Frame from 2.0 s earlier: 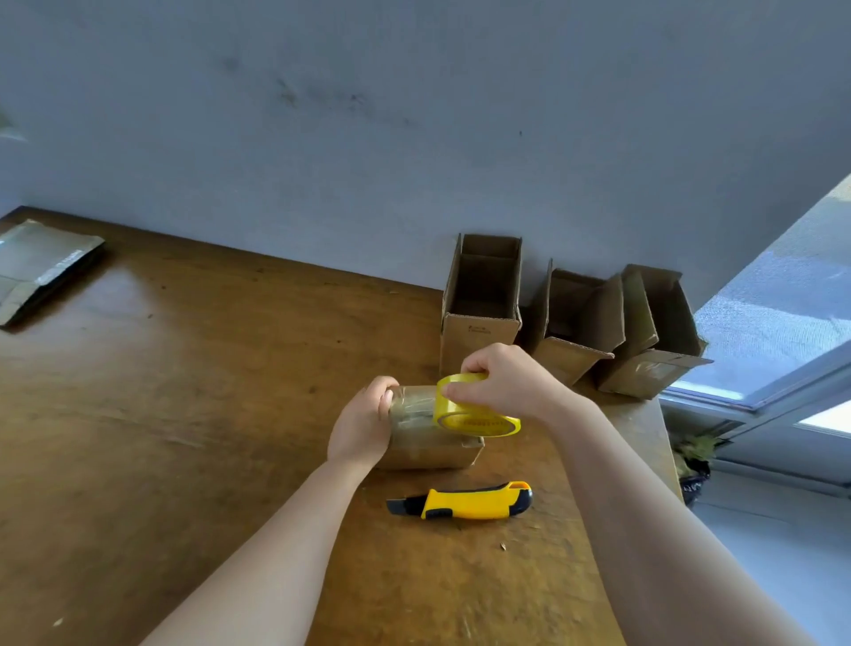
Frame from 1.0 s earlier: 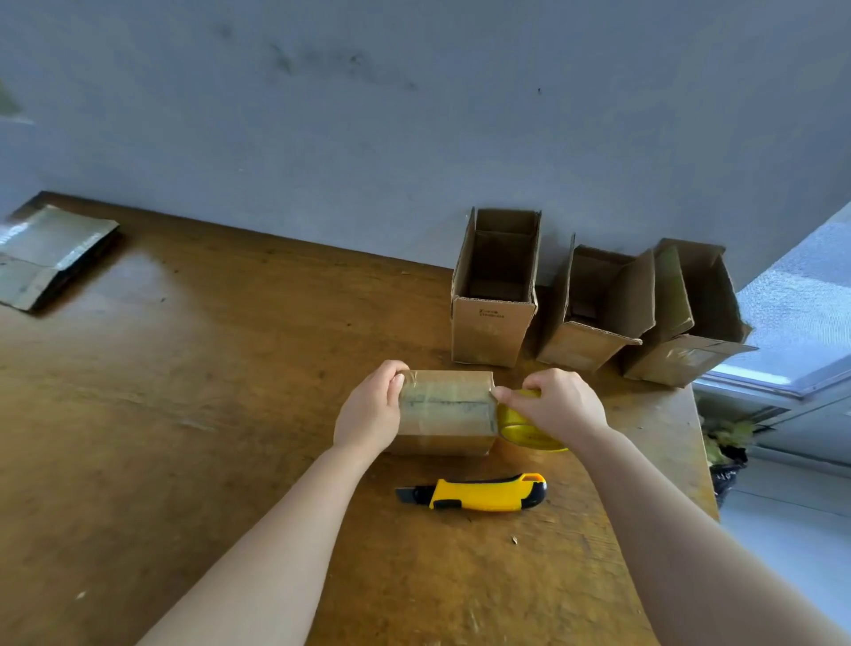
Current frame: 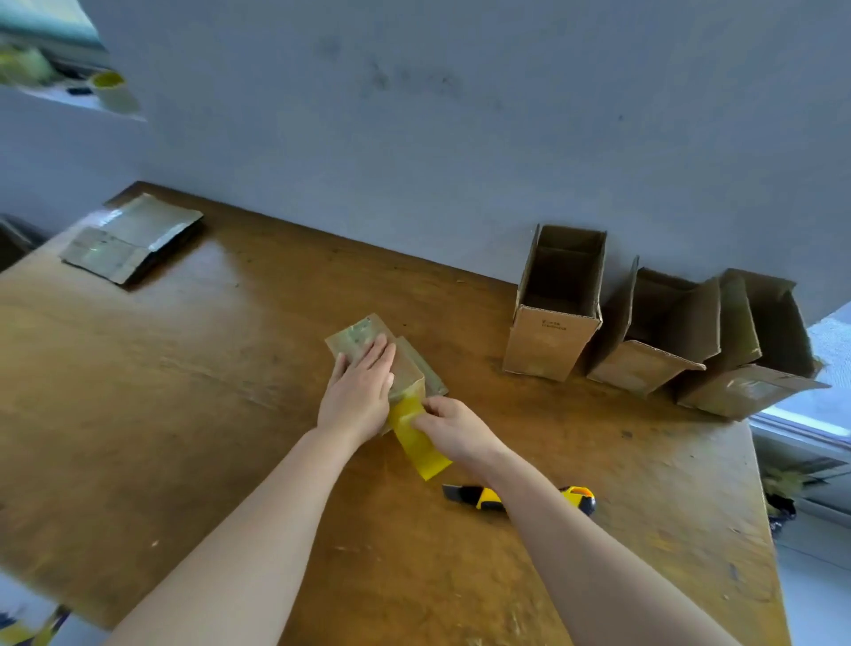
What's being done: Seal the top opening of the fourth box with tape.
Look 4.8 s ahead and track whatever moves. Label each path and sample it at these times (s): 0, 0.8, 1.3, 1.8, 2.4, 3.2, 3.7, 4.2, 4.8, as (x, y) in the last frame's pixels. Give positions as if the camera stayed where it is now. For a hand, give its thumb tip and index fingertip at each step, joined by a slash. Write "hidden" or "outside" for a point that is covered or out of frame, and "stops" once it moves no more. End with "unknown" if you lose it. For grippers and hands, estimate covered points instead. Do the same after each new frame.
small narrow cardboard box: (386, 366) (378, 362) (370, 358) (370, 358) (370, 358) (370, 358) (370, 358) (373, 347) (377, 343)
yellow tape roll: (422, 440) (411, 457) (412, 458) (406, 461) (396, 455) (370, 468) (365, 467) (360, 464) (358, 459)
yellow and black utility knife: (521, 499) (521, 499) (521, 499) (521, 499) (458, 428) (440, 403) (476, 456) (456, 473) (456, 473)
left hand: (385, 367)/(390, 335) (397, 394)/(393, 334) (385, 411)/(342, 362) (394, 419)/(393, 420) (381, 412)/(389, 408) (366, 412)/(364, 414) (364, 411)/(370, 420) (362, 407)/(366, 418) (374, 403)/(378, 405)
right hand: (414, 420)/(417, 432) (394, 421)/(405, 439) (397, 429)/(404, 434) (442, 449)/(445, 438) (438, 422)/(435, 397) (397, 402)/(417, 408) (437, 456)/(445, 441) (361, 395)/(363, 333) (369, 387)/(372, 355)

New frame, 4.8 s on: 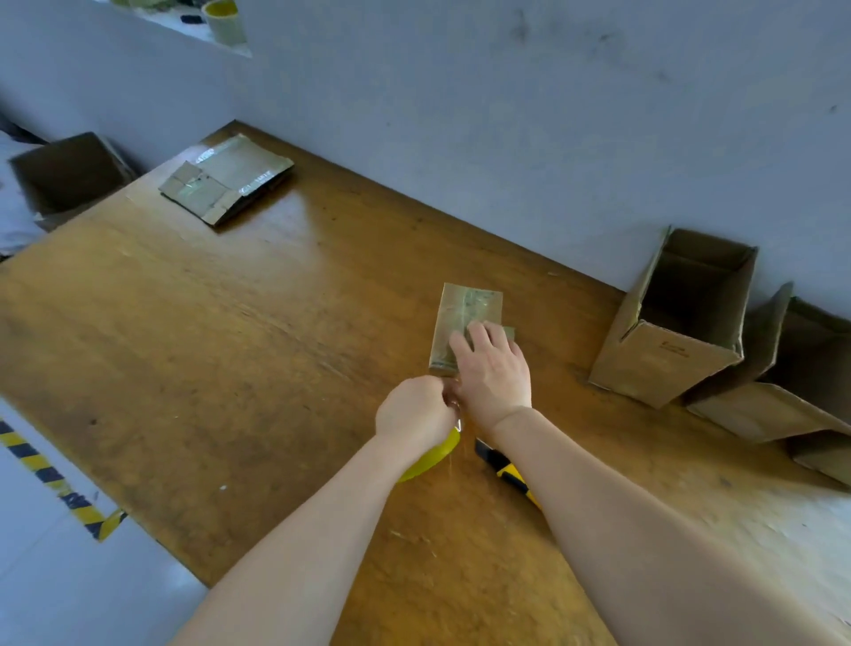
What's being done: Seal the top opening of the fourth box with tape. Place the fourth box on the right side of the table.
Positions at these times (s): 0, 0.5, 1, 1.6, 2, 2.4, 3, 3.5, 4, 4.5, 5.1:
small narrow cardboard box: (467, 333) (463, 341) (464, 338) (466, 337) (466, 334) (467, 325) (458, 322) (462, 323) (566, 290) (583, 293) (583, 296)
yellow tape roll: (429, 450) (404, 445) (409, 453) stops
left hand: (452, 395)/(454, 397) (447, 465)/(448, 435) (415, 404)/(406, 383) (447, 380)/(438, 315) (454, 375)/(436, 309) (450, 364)/(420, 315) (433, 326)/(433, 328) (435, 333)/(427, 318) (532, 270)/(530, 260) (559, 279)/(551, 269) (386, 277)/(383, 240)
right hand: (447, 375)/(455, 343) (457, 384)/(456, 333) (466, 377)/(465, 323) (474, 384)/(470, 335) (458, 381)/(483, 318) (530, 335)/(545, 346) (442, 367)/(445, 338) (479, 348)/(497, 331) (578, 316)/(587, 298) (593, 314)/(615, 299) (490, 304)/(519, 270)

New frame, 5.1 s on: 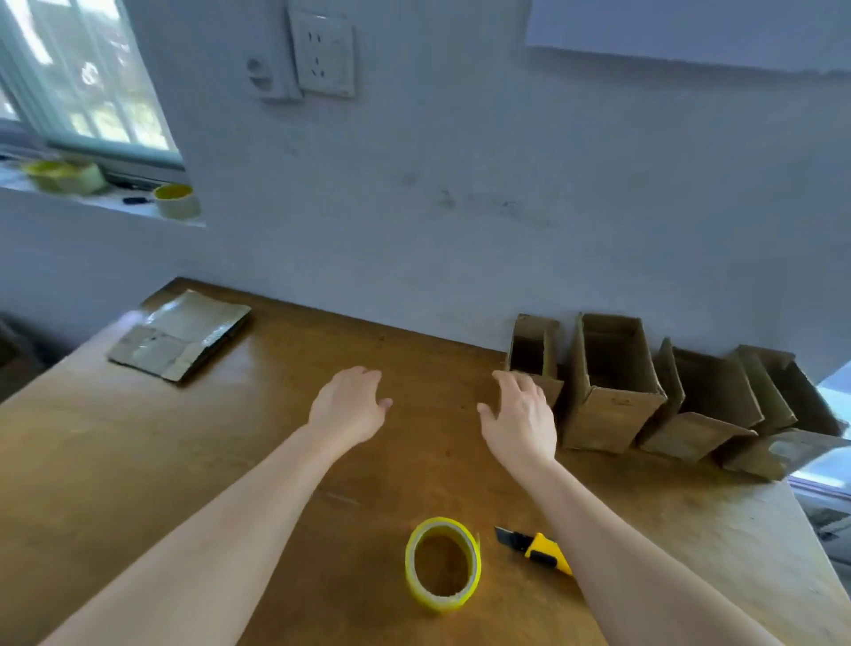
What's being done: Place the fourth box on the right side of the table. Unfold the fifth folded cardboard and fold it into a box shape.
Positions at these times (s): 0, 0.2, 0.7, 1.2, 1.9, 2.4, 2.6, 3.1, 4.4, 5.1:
foldable cardboard box with old tape patches: (179, 334) (179, 334) (179, 334) (179, 334) (179, 334) (184, 366) (183, 376) (202, 420) (515, 535) (571, 487)
left hand: (392, 396)/(378, 364) (292, 410)/(282, 384) (23, 431)/(24, 414) (12, 406)/(21, 394) (106, 356)/(122, 338) (122, 362)/(129, 367) (109, 384)/(116, 385) (102, 449)/(108, 456) (438, 560)/(457, 566) (509, 490)/(483, 467)
right hand: (484, 398)/(498, 367) (407, 402)/(416, 364) (163, 421)/(181, 380) (146, 393)/(156, 365) (169, 374)/(197, 353) (183, 365)/(210, 351) (192, 385)/(219, 372) (226, 441)/(249, 421) (624, 583)/(585, 570) (640, 509)/(623, 501)

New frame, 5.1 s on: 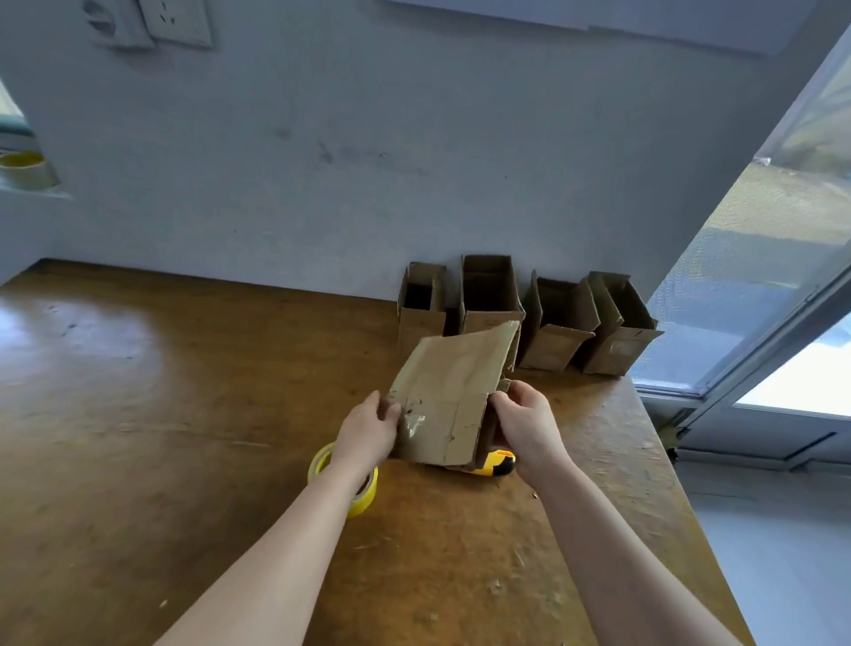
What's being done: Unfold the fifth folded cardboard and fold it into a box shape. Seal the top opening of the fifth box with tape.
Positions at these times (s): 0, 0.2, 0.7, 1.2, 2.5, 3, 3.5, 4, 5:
foldable cardboard box with old tape patches: (452, 396) (466, 393) (450, 378) (452, 384) (449, 393) (448, 396) (453, 390) (446, 417) (451, 419)
yellow tape roll: (342, 480) (342, 480) (342, 480) (342, 480) (342, 480) (342, 480) (342, 480) (342, 480) (362, 473)
yellow and black utility knife: (481, 464) (481, 464) (481, 464) (462, 498) (480, 533) stops
left hand: (395, 401)/(376, 390) (453, 394)/(426, 386) (401, 402)/(401, 389) (388, 382)/(384, 371) (419, 411)/(409, 383) (397, 396)/(399, 351) (415, 392)/(412, 369) (404, 405)/(410, 394) (341, 445)/(360, 436)
right hand: (491, 391)/(480, 389) (495, 392)/(485, 390) (472, 400)/(449, 400) (484, 480)/(452, 478) (443, 403)/(442, 392) (454, 402)/(470, 342) (479, 391)/(467, 369) (468, 402)/(463, 400) (445, 414)/(441, 405)

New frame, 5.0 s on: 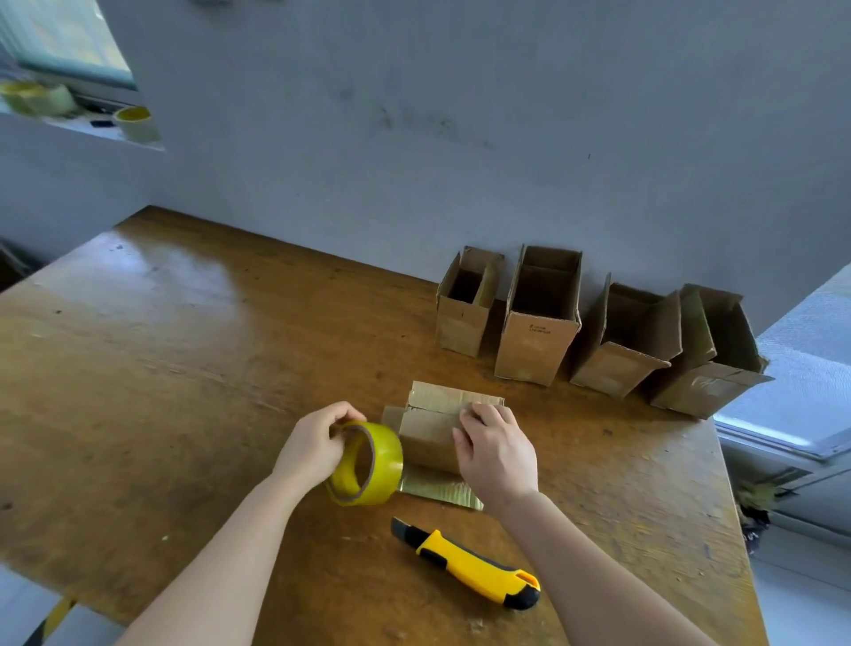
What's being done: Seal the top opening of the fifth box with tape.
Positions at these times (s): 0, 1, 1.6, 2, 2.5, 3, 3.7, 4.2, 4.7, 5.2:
yellow tape roll: (363, 464) (453, 398) (469, 397) (464, 395) (460, 394) (461, 395) (493, 407) (474, 403) stops
left hand: (346, 431)/(365, 427) (429, 391)/(435, 390) (430, 374)/(449, 369) (430, 360)/(436, 371) (425, 356)/(432, 371) (419, 371)/(419, 387) (412, 380)/(412, 395) (391, 390)/(394, 396) (390, 401)/(392, 407) (406, 408)/(402, 419)
right hand: (459, 424)/(459, 411) (470, 365)/(463, 394) (476, 384)/(480, 392) (464, 381)/(466, 389) (459, 382)/(462, 389) (455, 386)/(462, 388) (460, 377)/(484, 385) (450, 364)/(475, 378) (443, 364)/(469, 379) (443, 364)/(468, 379)

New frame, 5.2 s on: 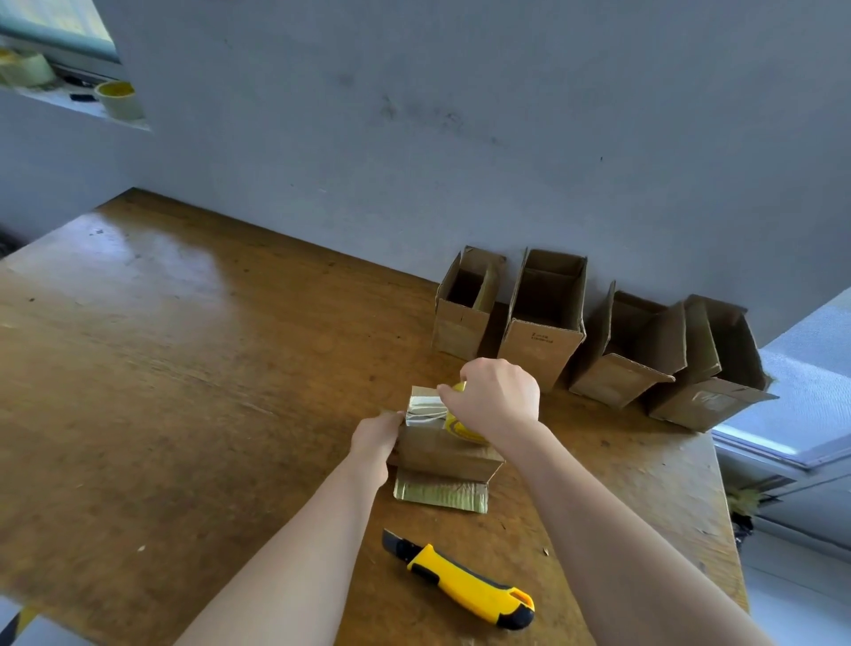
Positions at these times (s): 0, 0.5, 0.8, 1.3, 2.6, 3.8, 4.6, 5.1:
foldable cardboard box with old tape patches: (444, 450) (451, 451) (456, 447) (465, 446) (482, 439) (476, 430) (427, 402) (419, 400)
yellow tape roll: (467, 416) (466, 414) (475, 413) (497, 416) (543, 449) (515, 467) (472, 481) (473, 477)
left hand: (401, 415)/(396, 425) (401, 394)/(407, 394) (414, 392)/(415, 368) (413, 390)/(416, 374) (419, 395)/(419, 375) (468, 428)/(457, 387) (420, 396)/(415, 362) (442, 415)/(417, 357)
right hand: (441, 373)/(466, 389) (443, 372)/(470, 391) (443, 374)/(467, 391) (465, 374)/(489, 396) (502, 401)/(532, 419) (490, 409)/(504, 422) (442, 434)/(461, 454) (446, 431)/(451, 446)

